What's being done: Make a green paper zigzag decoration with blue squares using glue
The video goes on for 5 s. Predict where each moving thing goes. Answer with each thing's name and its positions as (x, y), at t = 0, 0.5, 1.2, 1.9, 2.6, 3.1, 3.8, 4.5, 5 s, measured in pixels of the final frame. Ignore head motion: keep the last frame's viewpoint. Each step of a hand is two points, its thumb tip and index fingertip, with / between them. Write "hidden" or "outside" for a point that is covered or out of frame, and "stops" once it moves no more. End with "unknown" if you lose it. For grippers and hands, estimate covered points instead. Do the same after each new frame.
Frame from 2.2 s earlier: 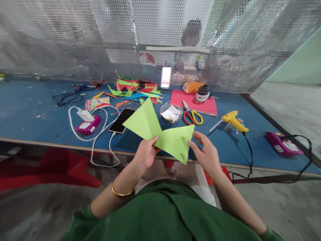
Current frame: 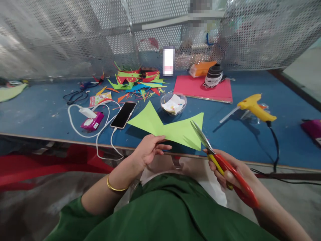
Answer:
large pointed green paper: (165, 130) (166, 132) (162, 131) (160, 132) (168, 130) (170, 132) (170, 132) (153, 127) (158, 124)
red and yellow scissors: (220, 162) (222, 130) (218, 125) (209, 124) (221, 145) (219, 166) (218, 170) (217, 174) (219, 155)
clear plastic bowl with paper scraps: (174, 104) (174, 104) (162, 94) stops
left hand: (165, 137)/(166, 139) (161, 111)/(157, 106) (155, 90)/(156, 94) (168, 141)/(164, 131) (174, 154)/(170, 136) (174, 157)/(173, 141) (175, 156)/(174, 142) (176, 144)/(175, 133) (166, 137)/(172, 123)
right hand: (222, 171)/(204, 152) (234, 126)/(208, 124) (227, 122)/(203, 120) (211, 114)/(199, 122) (235, 154)/(207, 141) (226, 176)/(204, 166) unknown

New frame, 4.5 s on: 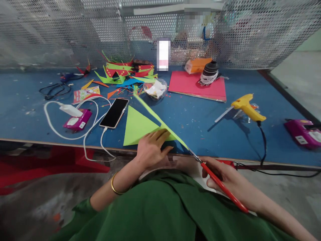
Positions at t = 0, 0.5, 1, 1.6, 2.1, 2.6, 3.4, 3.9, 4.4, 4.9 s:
large pointed green paper: (148, 127) (153, 124) (166, 127) (172, 118) (172, 120) (172, 120) (163, 123) (157, 121) stops
red and yellow scissors: (215, 177) (216, 158) (215, 156) (217, 149) (216, 144) (218, 145) (215, 144) (214, 148) stops
left hand: (172, 145)/(171, 134) (162, 138)/(167, 123) (168, 125)/(165, 121) (174, 111)/(167, 115) (175, 113)/(170, 115) (176, 113)/(170, 116) (165, 135)/(171, 140) (162, 127)/(162, 129) (165, 129)/(163, 133) (165, 128)/(166, 128)
right hand: (201, 180)/(198, 172) (206, 166)/(202, 156) (204, 158)/(199, 152) (206, 154)/(199, 148) (206, 150)/(199, 147) (209, 151)/(201, 148) (205, 147)/(201, 151) (213, 153)/(196, 149) unknown

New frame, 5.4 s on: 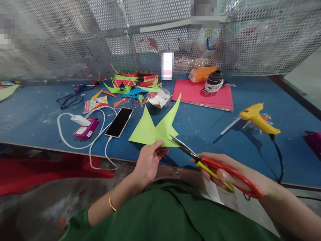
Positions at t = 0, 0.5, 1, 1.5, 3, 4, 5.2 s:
large pointed green paper: (154, 131) (153, 132) (145, 130) (136, 126) (139, 128) (141, 123) (135, 126)
red and yellow scissors: (213, 167) (208, 170) (203, 171) (202, 170) (185, 164) (183, 139) (184, 167)
left hand: (164, 140)/(163, 141) (170, 144)/(166, 150) (169, 146)/(166, 150) (161, 141)/(159, 145) (163, 140)/(161, 139) (164, 138)/(163, 139) (147, 133)/(144, 130)
right hand: (218, 172)/(204, 177) (206, 178)/(189, 169) (194, 177)/(181, 166) (199, 179)/(182, 165) (176, 169)/(167, 158) (169, 147)/(174, 135) (176, 161)/(174, 174)

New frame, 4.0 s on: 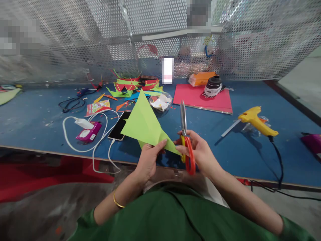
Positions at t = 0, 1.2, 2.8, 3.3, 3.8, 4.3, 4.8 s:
large pointed green paper: (145, 126) (139, 129) (115, 121) (146, 94) (151, 97) (162, 99) (156, 122)
red and yellow scissors: (187, 141) (189, 168) (196, 144) (196, 144) (196, 144) (196, 144) (190, 137)
small green paper piece: hidden hidden (171, 106) (179, 98) (185, 90) (187, 92) (187, 92)
left hand: (168, 140)/(167, 141) (150, 135)/(147, 132) (132, 133)/(129, 127) (157, 104)/(154, 99) (160, 108)/(157, 105) (157, 109)/(155, 111) (147, 126)/(143, 130)
right hand: (174, 149)/(178, 137) (182, 162)/(179, 175) (180, 104)/(183, 109) unknown

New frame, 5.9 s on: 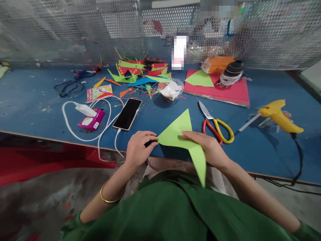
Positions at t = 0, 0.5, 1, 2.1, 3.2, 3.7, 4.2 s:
large pointed green paper: (185, 136) (188, 124) (186, 124) (185, 123) (185, 123) (186, 124) (184, 126)
left hand: (157, 140)/(159, 141) (157, 137)/(158, 139) (159, 139)/(158, 138) (157, 138)/(158, 142) (157, 138)/(156, 142) (155, 139)/(154, 135) (159, 141)/(168, 139)
right hand: (189, 143)/(180, 134) (189, 133)/(190, 132) (189, 134)/(194, 129) (187, 135)/(196, 133) (186, 134)/(197, 124) (186, 135)/(197, 126) (188, 136)/(195, 122)

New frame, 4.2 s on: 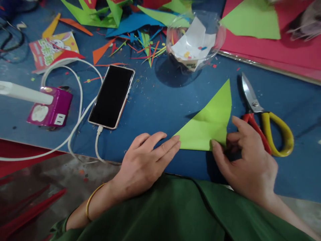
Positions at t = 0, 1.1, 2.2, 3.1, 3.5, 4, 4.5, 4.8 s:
large pointed green paper: (211, 126) (212, 123) (213, 125) (207, 125) (208, 129) (207, 124) (289, 109) (261, 53)
left hand: (165, 149)/(179, 145) (186, 136)/(208, 128) (190, 136)/(204, 125) (199, 170)/(199, 147) (174, 171)/(172, 156) (191, 123)/(189, 114) (251, 65)/(217, 100) (265, 93)/(238, 94)
right hand: (213, 141)/(229, 118) (225, 138)/(241, 113) (216, 173)/(210, 153) (202, 171)/(203, 146) (203, 170)/(203, 146) (207, 155)/(198, 143) (278, 151)/(273, 135) outside

